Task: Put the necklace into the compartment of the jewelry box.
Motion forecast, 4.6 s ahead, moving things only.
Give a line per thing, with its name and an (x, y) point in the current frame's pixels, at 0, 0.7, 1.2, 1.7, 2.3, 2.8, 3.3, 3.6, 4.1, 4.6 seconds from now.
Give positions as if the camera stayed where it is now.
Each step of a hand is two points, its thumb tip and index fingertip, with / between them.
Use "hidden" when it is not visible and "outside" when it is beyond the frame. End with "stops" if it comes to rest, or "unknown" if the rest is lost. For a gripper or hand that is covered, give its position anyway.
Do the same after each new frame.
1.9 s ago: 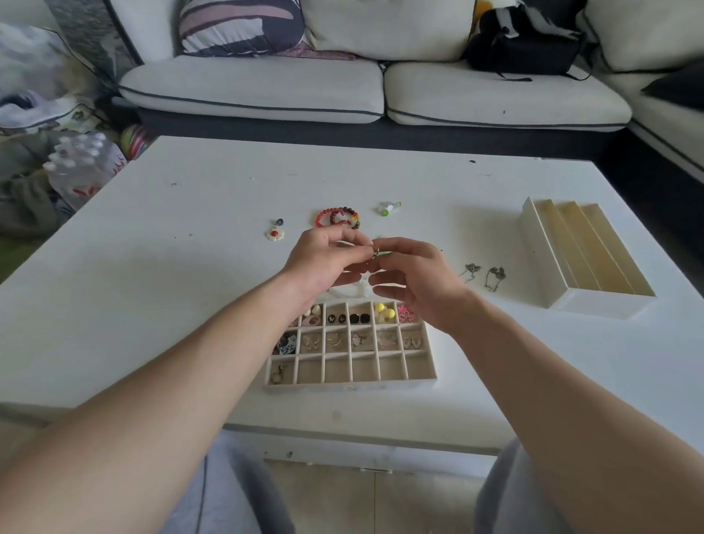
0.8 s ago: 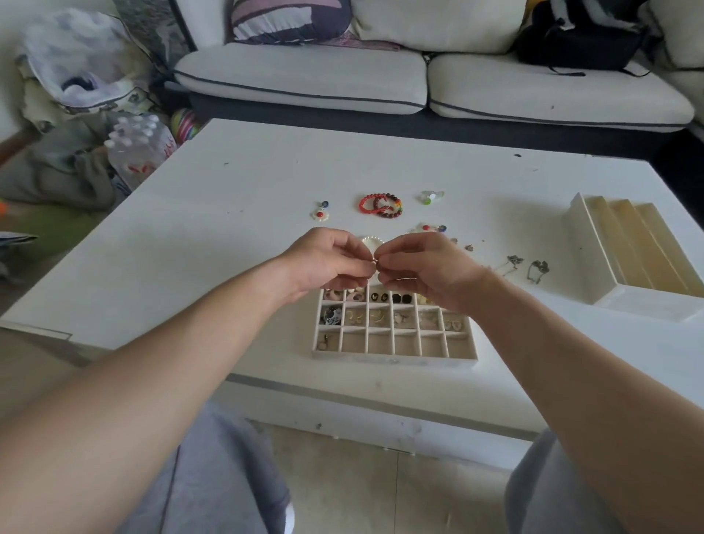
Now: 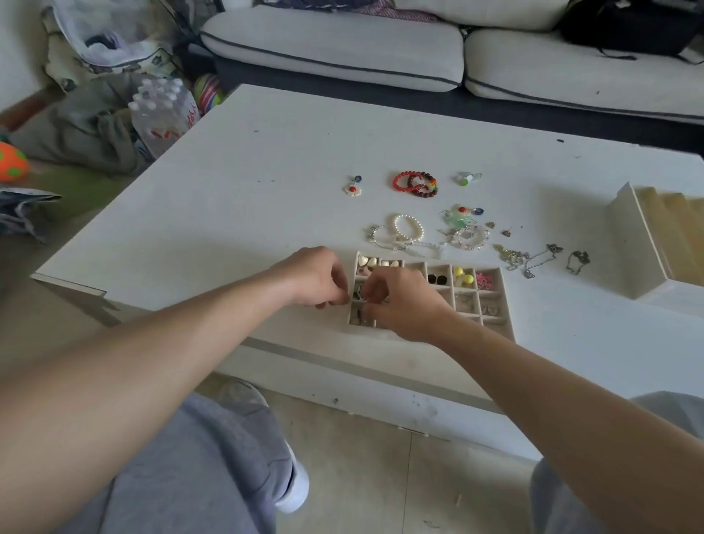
left hand: (344, 300)/(343, 301) (349, 298)/(349, 304) (353, 299)/(349, 305) (353, 298)/(346, 305) (365, 306)/(341, 313) (371, 260)/(354, 262) (425, 260)/(409, 275) (457, 227)/(444, 232) (492, 222)/(488, 224) (481, 226)/(481, 227)
right hand: (368, 307)/(366, 298) (378, 303)/(360, 306) (381, 305)/(368, 300) (386, 290)/(369, 295) (385, 305)/(361, 311) (434, 278)/(440, 293) (480, 294)/(494, 311) (530, 239)/(526, 250) (511, 224)/(512, 219) (519, 234)/(510, 228)

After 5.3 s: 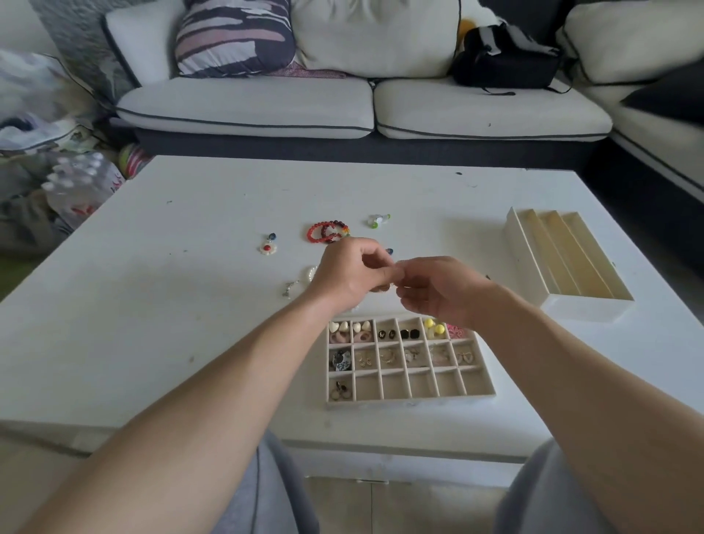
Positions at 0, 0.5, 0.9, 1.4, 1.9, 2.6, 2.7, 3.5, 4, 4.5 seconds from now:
triangular gold earring: (396, 271) (395, 259) (387, 290) (367, 385) (362, 390) stops
left hand: (400, 273)/(392, 270) (391, 255)/(394, 259) (385, 291)/(385, 295) (356, 322)/(349, 330) (330, 361)/(346, 367) (342, 377)/(367, 385) (347, 370)/(368, 378) (380, 266)/(385, 261) (372, 270)/(378, 267) (384, 267)/(390, 254)
right hand: (397, 277)/(390, 277) (398, 264)/(395, 258) (395, 293)/(391, 290) (368, 380)/(363, 377) (369, 379)/(358, 382) (393, 351)/(369, 353) (400, 339)/(379, 339) (414, 258)/(407, 255) (404, 258)/(401, 263) (392, 255)/(395, 267)

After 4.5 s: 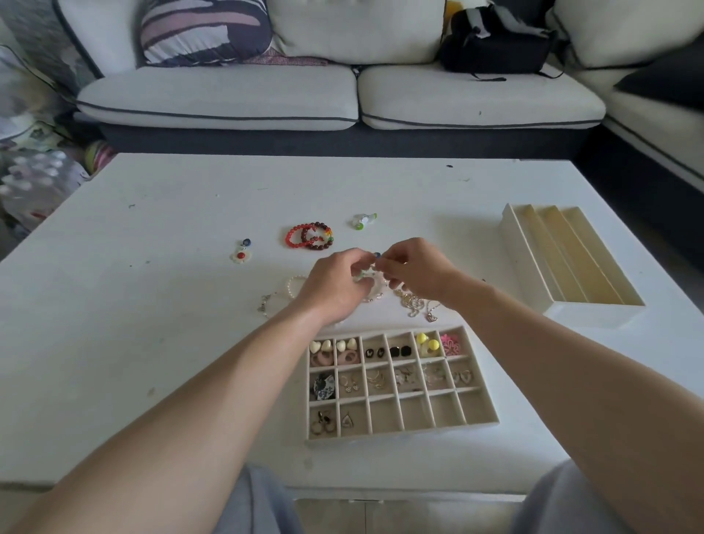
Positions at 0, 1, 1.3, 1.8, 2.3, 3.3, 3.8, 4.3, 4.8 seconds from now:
triangular gold earring: (375, 265) (359, 339) (350, 385) hidden hidden (357, 420) stops
left hand: (370, 277)/(377, 261) (361, 348)/(361, 361) (346, 389)/(345, 392) (324, 390)/(322, 394) (325, 399)/(335, 411) (326, 406)/(351, 421) (338, 345)/(357, 356) (360, 299)/(367, 291) (359, 304)/(360, 303)
right hand: (378, 263)/(383, 276) (371, 343)/(361, 341) (357, 379)/(345, 382) (356, 406)/(345, 408) (357, 407)/(340, 417) (371, 395)/(340, 393) (415, 321)/(389, 323) (434, 291)/(416, 285) (399, 297)/(405, 292)

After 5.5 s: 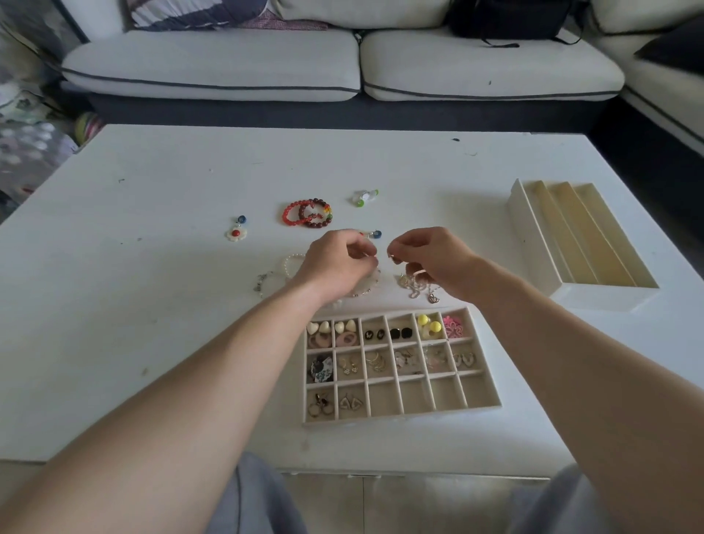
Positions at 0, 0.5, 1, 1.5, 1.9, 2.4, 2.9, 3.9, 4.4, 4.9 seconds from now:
black square earring: (394, 259) (386, 247) (392, 271) (402, 325) (382, 396) (379, 400) stops
left hand: (375, 258)/(376, 253) (389, 246)/(379, 247) (386, 273)/(388, 278) (367, 315)/(361, 324) (360, 373)/(364, 382) (341, 378)/(354, 378) (343, 380)/(359, 379) (348, 383)/(367, 387) (350, 381)/(367, 387) (366, 356)/(375, 358)
right hand: (390, 251)/(389, 256) (391, 242)/(387, 243) (393, 269)/(393, 263) (404, 323)/(404, 318) (384, 385)/(384, 380) (383, 379)/(376, 375) (389, 387)/(377, 379) (402, 379)/(388, 372) (391, 387)/(387, 378) (409, 352)/(402, 357)

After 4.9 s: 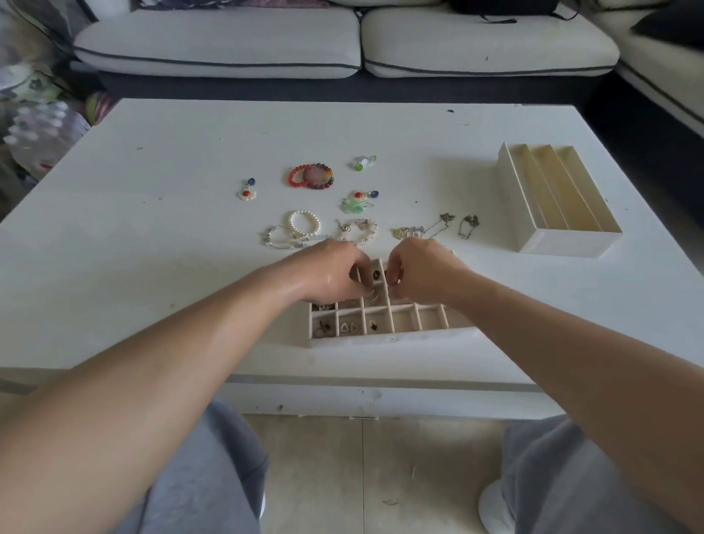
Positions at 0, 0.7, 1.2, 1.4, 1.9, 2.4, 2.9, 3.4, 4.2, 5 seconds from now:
black square earring: hidden (395, 225) (397, 227) (402, 218) (404, 201) (400, 228) (387, 283) (382, 323) stops
left hand: (363, 285)/(370, 288) (381, 229)/(392, 225) (385, 233)/(391, 228) (390, 226)/(396, 219) (403, 205)/(398, 202) (398, 233)/(398, 234) (382, 283)/(377, 284) (345, 299)/(361, 304) (351, 304)/(366, 308) (355, 311)/(373, 317)
right hand: (400, 285)/(394, 286) (394, 228)/(397, 225) (403, 224)/(400, 229) (409, 221)/(405, 223) (407, 206)/(403, 201) (405, 225)/(400, 226) (391, 282)/(385, 277) (382, 309)/(375, 311) (395, 288)/(377, 298) (398, 294)/(374, 302)

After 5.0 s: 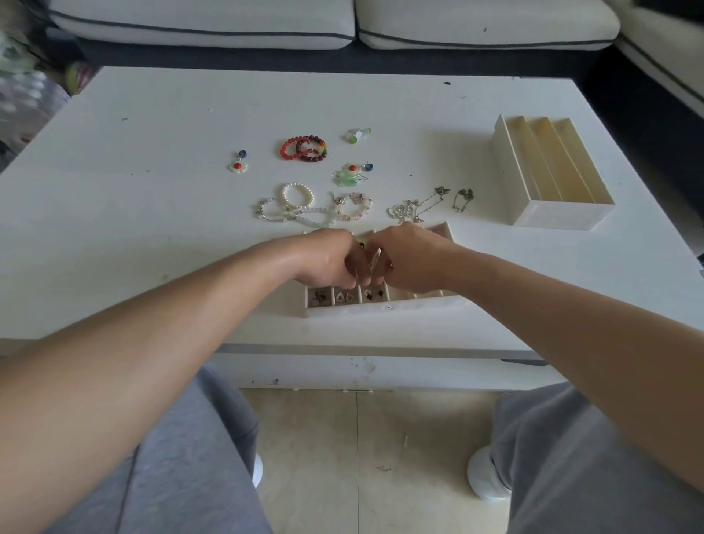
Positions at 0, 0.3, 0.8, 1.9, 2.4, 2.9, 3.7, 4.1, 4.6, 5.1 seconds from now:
left hand: (349, 281)/(367, 287) (351, 282)/(372, 286) (351, 280)/(367, 286) (352, 276)/(368, 283) (352, 277)/(368, 286) (352, 276)/(368, 284) (353, 250)/(369, 260) (343, 204)/(358, 207) (330, 174)/(334, 158) (339, 167)/(341, 154)
right hand: (392, 263)/(368, 271) (391, 265)/(367, 269) (393, 263)/(365, 257) (384, 266)/(361, 263) (385, 266)/(362, 256) (383, 271)/(362, 259) (393, 233)/(371, 223) (412, 178)/(390, 178) (375, 159)/(375, 152) (369, 158)/(366, 160)

